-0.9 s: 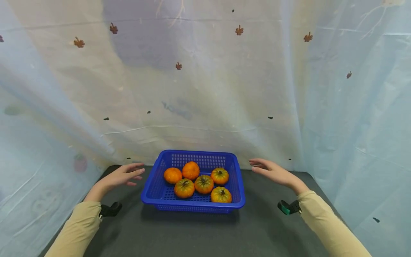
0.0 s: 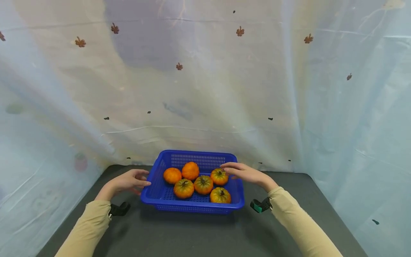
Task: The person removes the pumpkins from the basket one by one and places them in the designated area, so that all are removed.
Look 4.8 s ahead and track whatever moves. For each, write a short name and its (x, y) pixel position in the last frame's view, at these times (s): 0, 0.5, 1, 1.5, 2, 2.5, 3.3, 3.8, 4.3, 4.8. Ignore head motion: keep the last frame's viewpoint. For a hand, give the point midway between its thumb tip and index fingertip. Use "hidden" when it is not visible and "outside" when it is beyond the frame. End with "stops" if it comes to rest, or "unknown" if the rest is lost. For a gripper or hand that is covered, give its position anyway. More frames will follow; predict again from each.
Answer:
small orange-green pumpkin: (220, 196) (220, 196) (220, 196) (220, 196) (220, 196) (220, 196) (221, 196) (221, 195) (219, 185) (229, 172)
right hand: (221, 169) (214, 171) (210, 176) (209, 181) (209, 187) (211, 190) (213, 192) (213, 193) (215, 178) (229, 166)

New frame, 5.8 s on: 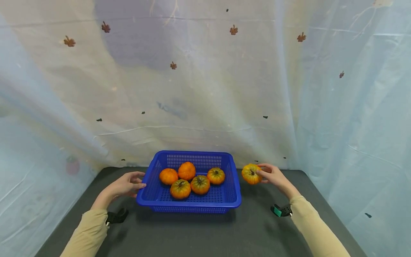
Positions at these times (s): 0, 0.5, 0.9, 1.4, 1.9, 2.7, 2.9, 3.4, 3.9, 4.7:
small orange-green pumpkin: (252, 174) (251, 183) (250, 184) (249, 181) (249, 177) (252, 175) stops
right hand: (254, 169) (254, 178) (253, 180) (252, 178) (252, 176) (259, 166) (257, 160) (247, 153) (234, 150) (219, 155)

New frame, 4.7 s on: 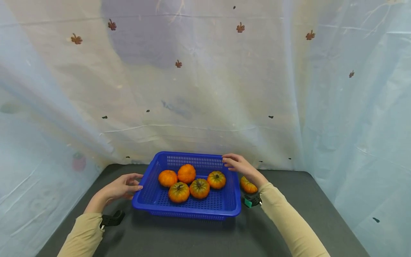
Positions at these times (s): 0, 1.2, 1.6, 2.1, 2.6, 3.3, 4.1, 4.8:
small orange-green pumpkin: (216, 181) (216, 181) (216, 181) (214, 183) (212, 190) (212, 199) (212, 200) (211, 195)
right hand: (220, 159) (208, 166) (208, 164) (207, 168) (206, 179) (206, 191) (207, 195) (207, 189)

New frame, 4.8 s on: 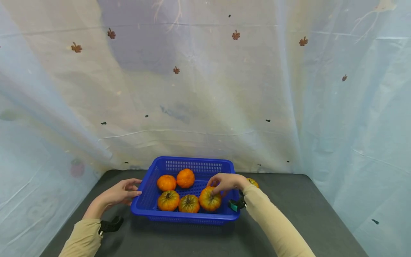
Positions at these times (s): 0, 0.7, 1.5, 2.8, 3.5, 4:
small orange-green pumpkin: (210, 199) (217, 191) (239, 189) (272, 195) (270, 192) (268, 189)
right hand: (206, 193) (215, 184) (240, 183) (277, 192) stops

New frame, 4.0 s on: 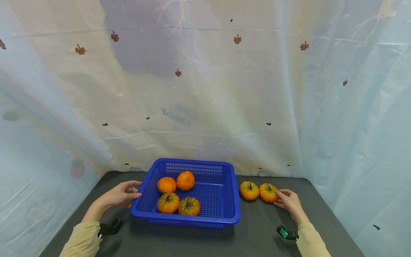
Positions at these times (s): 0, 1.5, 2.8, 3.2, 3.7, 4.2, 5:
right hand: (275, 193) (269, 175) (223, 173) (212, 176) (201, 181) (192, 187) (186, 191)

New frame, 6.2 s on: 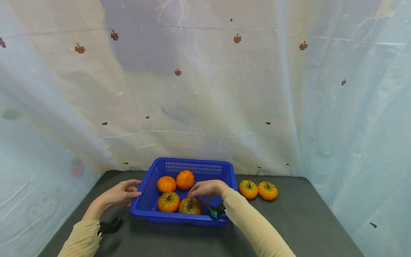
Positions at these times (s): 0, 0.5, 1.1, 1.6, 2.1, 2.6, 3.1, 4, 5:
small orange-green pumpkin: (190, 207) (191, 207) (192, 207) (193, 206) (196, 202) (204, 198) (224, 188) (271, 185) (290, 198)
right hand: (185, 199) (187, 200) (188, 202) (190, 201) (195, 194) (205, 190) (226, 182) (277, 181) (297, 197)

